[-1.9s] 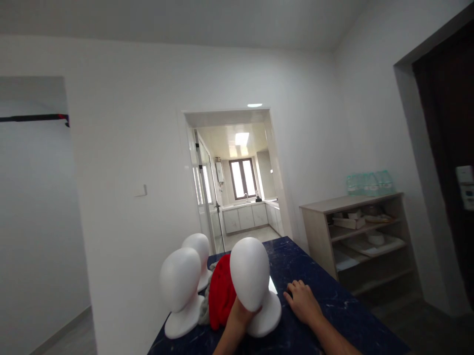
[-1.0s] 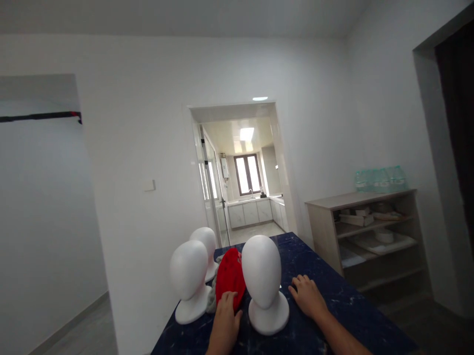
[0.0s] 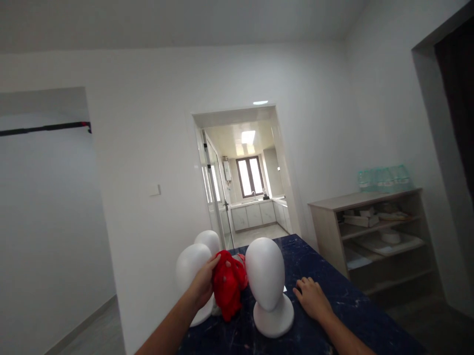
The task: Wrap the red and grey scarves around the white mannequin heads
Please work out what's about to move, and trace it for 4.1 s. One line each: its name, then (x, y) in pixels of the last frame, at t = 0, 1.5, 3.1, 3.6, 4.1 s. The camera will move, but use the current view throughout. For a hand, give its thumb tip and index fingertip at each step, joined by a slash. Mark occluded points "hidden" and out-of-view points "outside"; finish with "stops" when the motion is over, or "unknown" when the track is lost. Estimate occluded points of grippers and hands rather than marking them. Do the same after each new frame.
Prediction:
red scarf: (229, 282) (272, 225) (279, 320) (278, 323) (273, 318)
left hand: (225, 257)/(226, 257) (214, 215)/(214, 217) (285, 337)/(285, 315) (287, 322)/(286, 311) (291, 325)/(290, 315)
right hand: (296, 288)/(296, 290) (314, 231)/(313, 236) (284, 290)/(289, 297) (287, 302)/(289, 301) (278, 335)/(273, 319)

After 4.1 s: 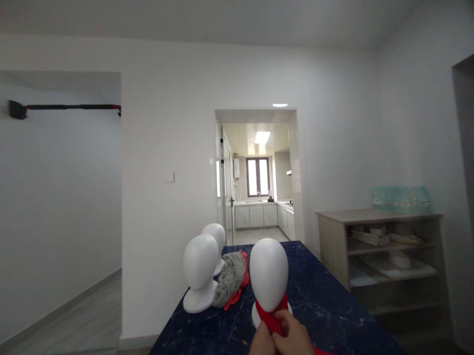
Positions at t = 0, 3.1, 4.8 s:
white mannequin head: (269, 282) (271, 281) (305, 221)
red scarf: (274, 319) hidden (301, 235)
left hand: (291, 329)/(290, 319) (271, 348)/(259, 292) unknown

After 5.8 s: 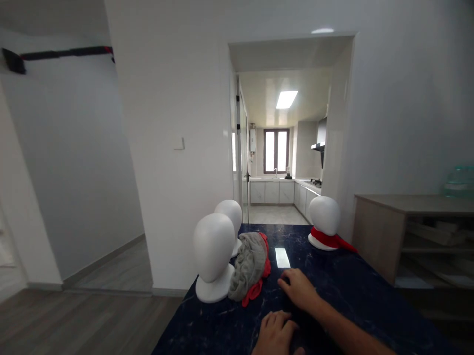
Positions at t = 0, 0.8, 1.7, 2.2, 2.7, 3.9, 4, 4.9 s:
white mannequin head: (213, 252) (213, 253) (290, 284) (297, 294) (300, 298) stops
grey scarf: (248, 264) (248, 264) (248, 264) (248, 264) (250, 259) (199, 328) (189, 348) (412, 210)
left hand: (301, 354)/(301, 330) (223, 274)/(207, 261) (294, 312)/(274, 280) (293, 345)/(281, 299) (250, 283)/(243, 278) (219, 119)/(199, 150) (228, 68)/(205, 116) outside/(243, 13)
right hand: (281, 279)/(283, 280) (339, 314)/(336, 317) (343, 307)/(339, 305) (341, 306)/(338, 304) (341, 307)/(338, 306) (406, 294)/(401, 295) (448, 308)/(427, 303) outside/(456, 266)

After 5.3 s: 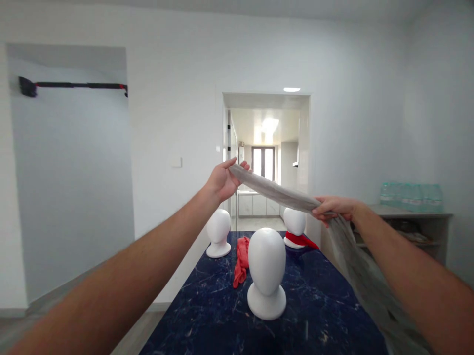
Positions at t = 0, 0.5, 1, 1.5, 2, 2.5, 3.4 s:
grey scarf: (304, 204) (295, 252) (298, 300) (294, 304) (313, 308) (320, 319) (322, 318)
left hand: (236, 160)/(239, 160) (229, 225)/(233, 223) (224, 279)/(226, 264) (272, 309)/(275, 305) (275, 304)/(275, 298) (276, 301)/(275, 295) (274, 306)/(274, 296)
right hand: (313, 214)/(307, 214) (289, 241)/(296, 243) unknown

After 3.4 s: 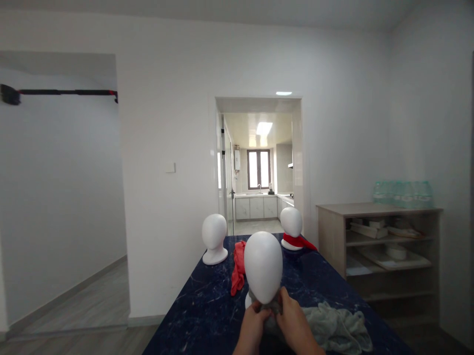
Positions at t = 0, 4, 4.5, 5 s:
white mannequin head: (264, 274) hidden hidden (304, 239)
grey scarf: (322, 323) hidden hidden (302, 257)
left hand: (273, 313)/(273, 302) (256, 321)/(261, 311) (255, 327)/(261, 315) (255, 327)/(261, 315)

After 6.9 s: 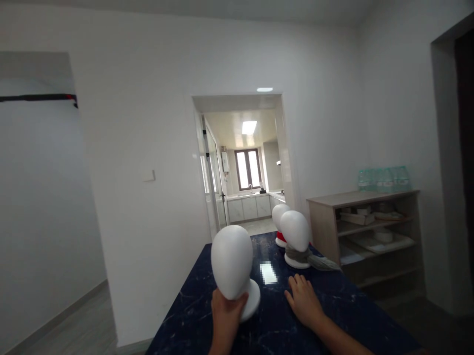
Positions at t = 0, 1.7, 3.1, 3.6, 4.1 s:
white mannequin head: (233, 268) (247, 281) stops
coral red scarf: hidden (205, 300) (221, 330) (211, 315) (239, 288)
left hand: (242, 293)/(231, 286) (196, 329)/(206, 318) (243, 293)/(242, 283) (235, 285)/(243, 270) (248, 223)/(256, 206)
right hand: (290, 290)/(289, 287) (289, 291)/(288, 289) (235, 302)/(237, 304) (239, 311)/(237, 299) (264, 304)/(264, 299)

